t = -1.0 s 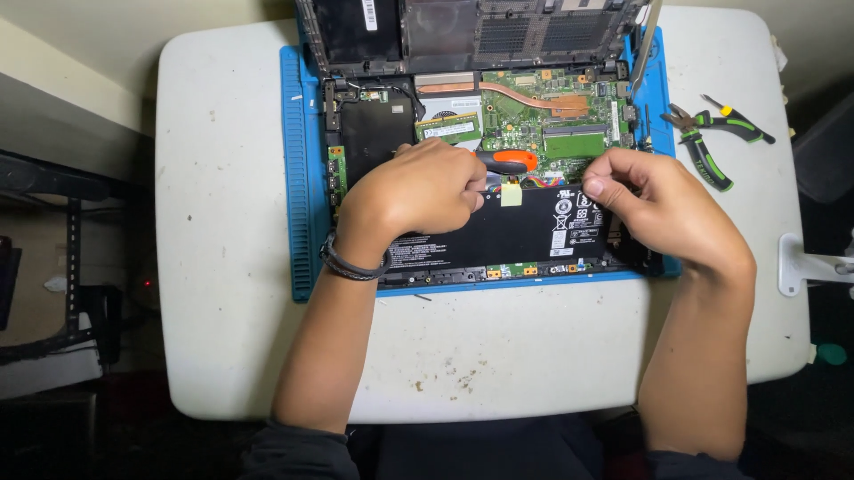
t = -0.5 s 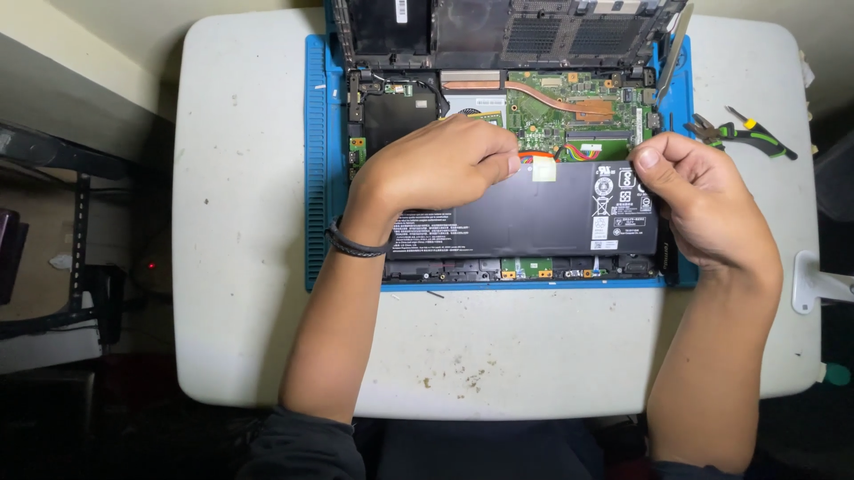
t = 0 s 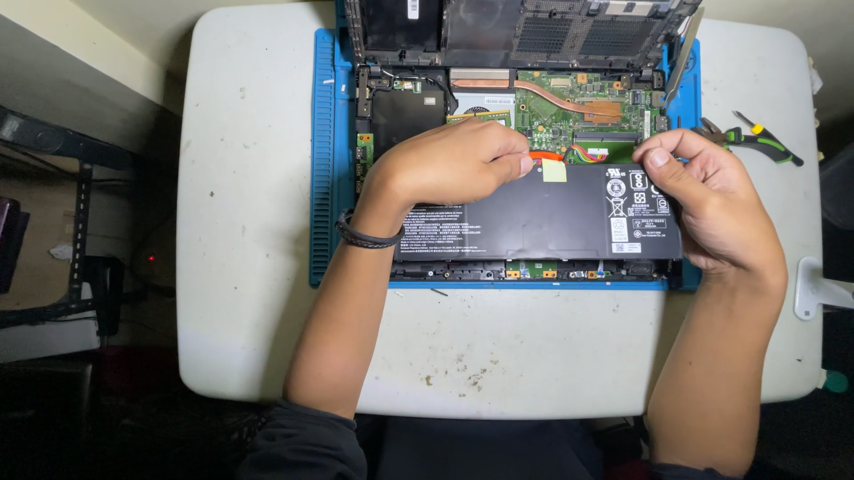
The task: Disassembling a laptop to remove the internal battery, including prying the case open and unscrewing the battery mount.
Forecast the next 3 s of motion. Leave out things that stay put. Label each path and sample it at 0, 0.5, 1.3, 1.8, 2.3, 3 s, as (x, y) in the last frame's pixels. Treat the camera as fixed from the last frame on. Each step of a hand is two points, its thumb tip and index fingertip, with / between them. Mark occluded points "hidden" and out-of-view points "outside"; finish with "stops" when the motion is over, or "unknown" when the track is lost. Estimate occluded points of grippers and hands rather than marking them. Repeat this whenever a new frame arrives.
black laptop battery: (538, 213) (557, 197) (598, 118) (469, 142) (322, 198) (301, 210)
left hand: (527, 159)/(486, 172) (543, 152)/(514, 166) (551, 91)/(532, 117) (595, 162)/(624, 162) (587, 169)/(613, 166) (552, 160)/(576, 170)
right hand: (648, 152)/(641, 160) (675, 162)/(661, 149) (632, 160)/(607, 135) (506, 144)/(503, 127) (335, 176)/(349, 176) (316, 230)/(315, 193)

